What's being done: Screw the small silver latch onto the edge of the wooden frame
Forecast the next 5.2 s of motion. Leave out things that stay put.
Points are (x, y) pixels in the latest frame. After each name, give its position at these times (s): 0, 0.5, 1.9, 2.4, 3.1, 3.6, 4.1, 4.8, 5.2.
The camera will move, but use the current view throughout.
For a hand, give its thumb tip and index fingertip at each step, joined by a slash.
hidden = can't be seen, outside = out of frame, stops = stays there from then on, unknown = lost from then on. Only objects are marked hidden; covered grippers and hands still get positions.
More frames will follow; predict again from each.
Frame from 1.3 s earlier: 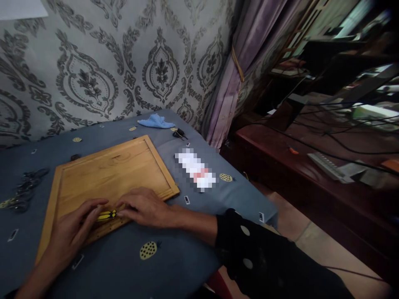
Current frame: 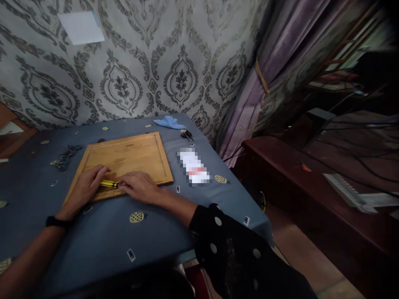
small silver latch hook: hidden hidden (63, 164) (62, 174) (66, 178) stops
left hand: (108, 168)/(109, 174) (108, 168)/(112, 167) (59, 167)/(59, 164) (55, 176)/(58, 173) (60, 165)/(59, 161) (56, 166)/(57, 164) (57, 166)/(58, 164) (57, 163)/(58, 161) (56, 164)/(55, 161)
right hand: (118, 187)/(118, 185) (107, 188)/(106, 180) (105, 182)/(114, 178) (104, 184)/(112, 181) stops

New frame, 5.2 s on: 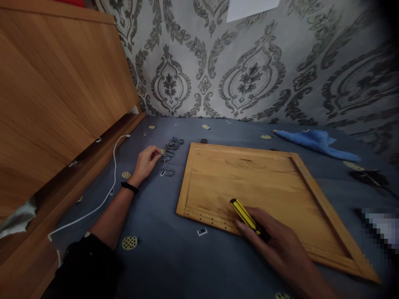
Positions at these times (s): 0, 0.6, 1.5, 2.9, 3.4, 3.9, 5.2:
yellow and black screwdriver: (252, 223) (251, 223) (252, 223) (248, 224) (242, 222) (255, 226) (204, 240)
small silver latch hook: (168, 173) (168, 173) (168, 173) (169, 168) hidden hidden (186, 211)
left hand: (163, 154)/(162, 151) (167, 161)/(165, 156) (166, 161)/(165, 158) (171, 165)/(167, 165) unknown
right hand: (238, 220)/(232, 213) (238, 221)/(232, 211) (239, 220)/(234, 213) (238, 223)/(232, 216) (233, 224)/(233, 216) (243, 225)/(240, 221) (203, 230)/(189, 214)

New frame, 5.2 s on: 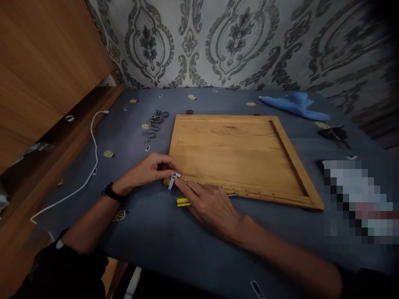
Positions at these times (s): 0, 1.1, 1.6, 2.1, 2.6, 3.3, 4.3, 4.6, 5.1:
yellow and black screwdriver: (190, 202) (191, 202) (205, 155) (219, 155) stops
left hand: (178, 173)/(179, 173) (175, 194)/(177, 178) (175, 196)/(177, 179) (174, 197)/(177, 180) (171, 192)/(177, 176) (167, 188)/(173, 176) (172, 189)/(174, 176) (172, 194)/(176, 177) (177, 196)/(180, 177)
right hand: (188, 193)/(176, 182) (188, 196)/(177, 184) (209, 156)/(198, 150) (188, 179)/(182, 178) (184, 185)/(181, 180) (179, 189)/(183, 182) (184, 185)/(186, 181) (187, 184)/(186, 184) (185, 191)/(177, 183)

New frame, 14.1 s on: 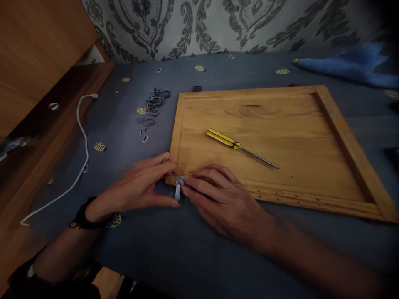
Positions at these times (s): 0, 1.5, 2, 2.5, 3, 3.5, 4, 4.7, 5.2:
left hand: (183, 205)/(181, 180) (182, 201)/(182, 180) (181, 203)/(182, 180) (161, 149)/(159, 154) (133, 134)/(142, 128) (145, 129)/(144, 125) (147, 128)/(144, 124) (146, 126)/(143, 125) (144, 127)/(141, 126)

